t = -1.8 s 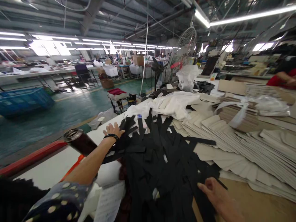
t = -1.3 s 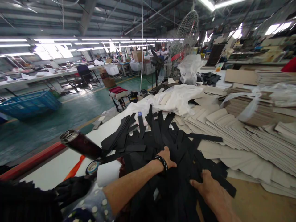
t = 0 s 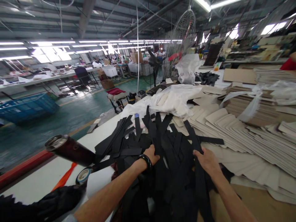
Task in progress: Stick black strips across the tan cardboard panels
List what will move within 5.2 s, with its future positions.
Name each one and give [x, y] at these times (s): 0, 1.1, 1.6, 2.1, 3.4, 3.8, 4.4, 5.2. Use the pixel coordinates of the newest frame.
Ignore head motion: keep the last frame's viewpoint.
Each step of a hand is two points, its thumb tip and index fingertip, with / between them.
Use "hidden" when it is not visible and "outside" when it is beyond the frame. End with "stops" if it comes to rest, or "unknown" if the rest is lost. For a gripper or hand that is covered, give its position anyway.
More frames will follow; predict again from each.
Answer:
bundle of black strips: [199, 163] [209, 144] [198, 152] [246, 130] hidden hidden hidden hidden
right hand: [195, 149]/[195, 151] [200, 139]/[202, 139] [184, 144]/[187, 143] [235, 121]/[237, 120] unknown

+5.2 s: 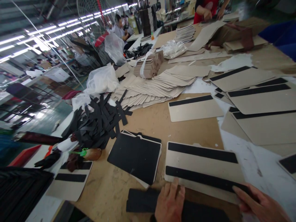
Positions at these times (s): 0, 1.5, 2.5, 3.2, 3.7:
bundle of black strips: [171, 207] [177, 188] [181, 182] [173, 186] [177, 183]
black strip: [206, 180] [204, 166] [201, 163] [203, 165] [200, 163]
left hand: [177, 199]/[183, 187] [170, 182]/[183, 164] [167, 181]/[182, 163] [171, 183]/[182, 165] [171, 181]/[181, 164]
right hand: [233, 187]/[235, 193] [231, 174]/[233, 181] [229, 170]/[229, 174] [228, 170]/[231, 176] [230, 170]/[232, 175]

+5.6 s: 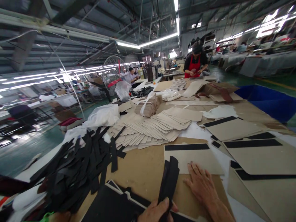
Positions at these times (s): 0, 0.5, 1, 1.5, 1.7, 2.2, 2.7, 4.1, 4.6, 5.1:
bundle of black strips: [166, 191] [171, 215] [165, 214] [164, 207] [149, 199] [160, 207] [163, 205] [155, 193] stops
black strip: hidden [182, 197] [179, 198] [177, 193] [178, 185] [190, 174] [191, 174] [182, 170] stops
tan cardboard panel with black stripe: [192, 158] [184, 173] stops
left hand: [168, 195]/[177, 212] outside [168, 220]/outside [170, 208]/outside [153, 203]/[152, 212] [167, 202]/[172, 192] [161, 195]/[168, 182] [154, 189]/[165, 179] unknown
right hand: [187, 180]/[188, 166] [188, 180]/[189, 179] [188, 189]/[193, 193] [189, 189]/[190, 188] [194, 173]/[199, 178] [204, 172]/[208, 174] [205, 171]/[210, 175] [201, 165]/[204, 169] [201, 166]/[204, 169] [202, 165]/[205, 165]

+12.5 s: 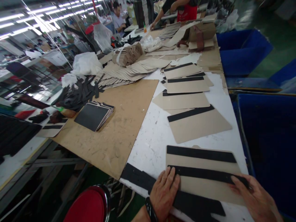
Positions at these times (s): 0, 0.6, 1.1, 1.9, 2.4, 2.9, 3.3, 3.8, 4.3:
bundle of black strips: [171, 194] [172, 192] [172, 193] [166, 185] [166, 184] [166, 184] [168, 183] [172, 184] [176, 184]
black strip: [207, 175] [206, 171] [206, 171] [201, 167] [201, 166] stops
left hand: [175, 190]/[180, 178] [173, 185]/[180, 170] [168, 184]/[180, 170] [166, 179]/[180, 168] [166, 178]/[181, 168] [166, 178]/[180, 168] [169, 179]/[179, 168] unknown

